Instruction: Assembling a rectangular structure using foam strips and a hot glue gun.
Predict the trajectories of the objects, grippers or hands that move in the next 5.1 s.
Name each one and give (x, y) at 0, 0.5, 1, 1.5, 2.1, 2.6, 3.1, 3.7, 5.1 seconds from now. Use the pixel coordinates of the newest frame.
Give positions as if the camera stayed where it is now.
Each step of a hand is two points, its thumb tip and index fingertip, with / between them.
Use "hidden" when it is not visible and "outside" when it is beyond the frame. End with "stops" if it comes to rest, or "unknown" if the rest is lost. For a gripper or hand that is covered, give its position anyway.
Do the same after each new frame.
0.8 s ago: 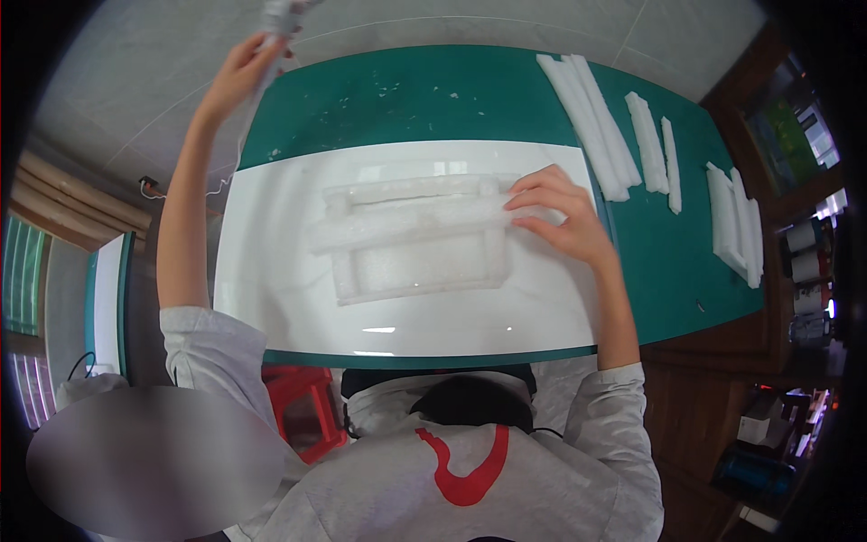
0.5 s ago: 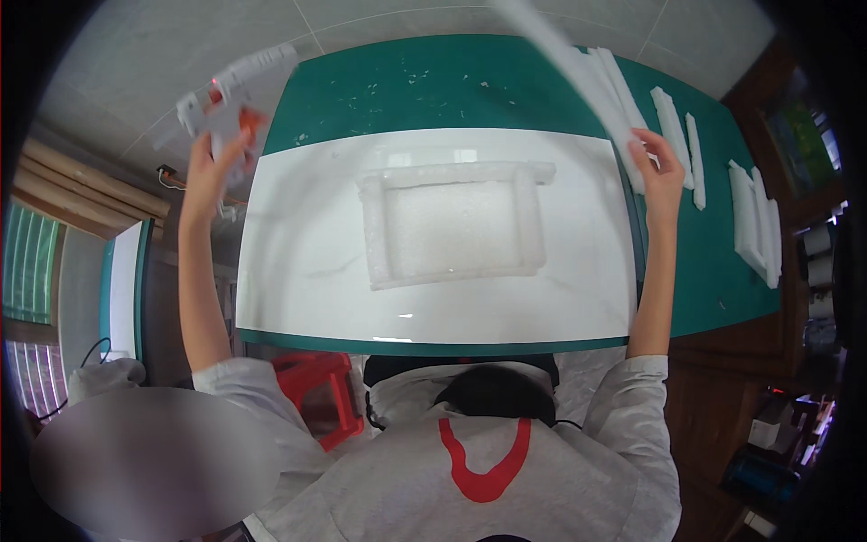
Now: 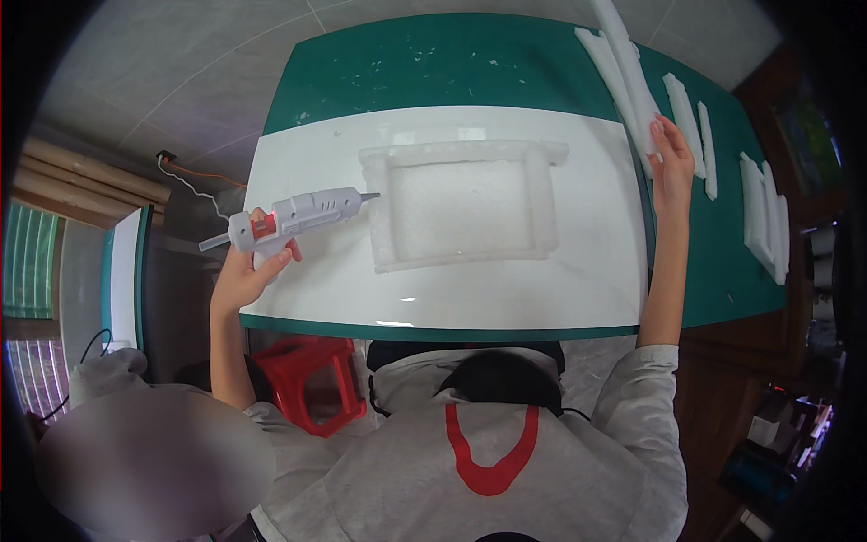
white hot glue gun: (287, 220) (285, 232) (286, 234) (309, 161) (475, 145) (463, 148) (285, 39) (411, 56) (438, 92)
long white foam strip: (627, 65) (626, 67) (625, 68) (624, 70) (637, 76) (635, 74) (622, 72) (455, 183) (457, 187)
left hand: (288, 256)/(282, 235) (285, 266)/(278, 252) (285, 267)/(273, 253) (308, 215)/(316, 174) (456, 176)/(443, 162) (447, 184)/(440, 166) (282, 72)/(284, 74) (406, 70)/(394, 53) (416, 102)/(421, 85)
right hand: (656, 124)/(653, 117) (655, 126)/(651, 117) (654, 125)/(650, 118) (651, 125)/(648, 117) (659, 123)/(653, 114) (659, 122)/(653, 114) (655, 136)/(655, 113) (572, 201)/(561, 184) (560, 200)/(545, 185)

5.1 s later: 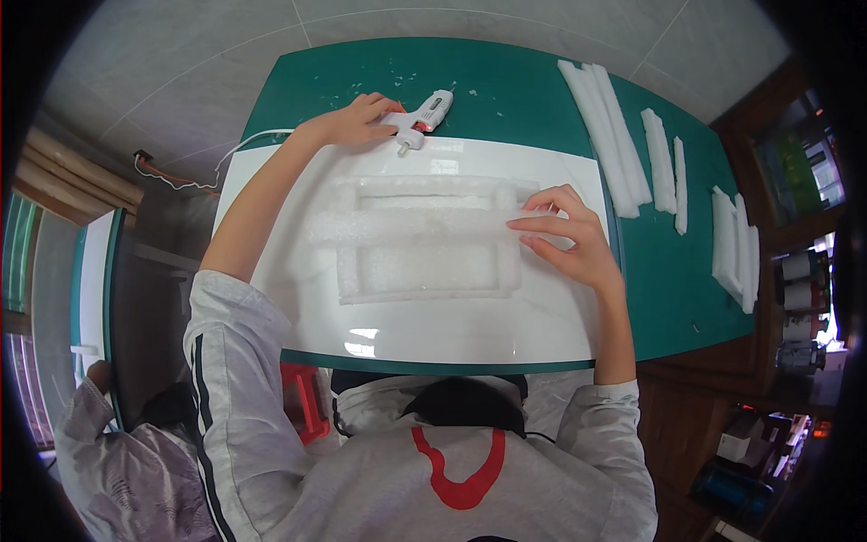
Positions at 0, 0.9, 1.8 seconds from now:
left hand: (392, 130)/(398, 112) (346, 291)/(346, 229) (352, 287)/(345, 229)

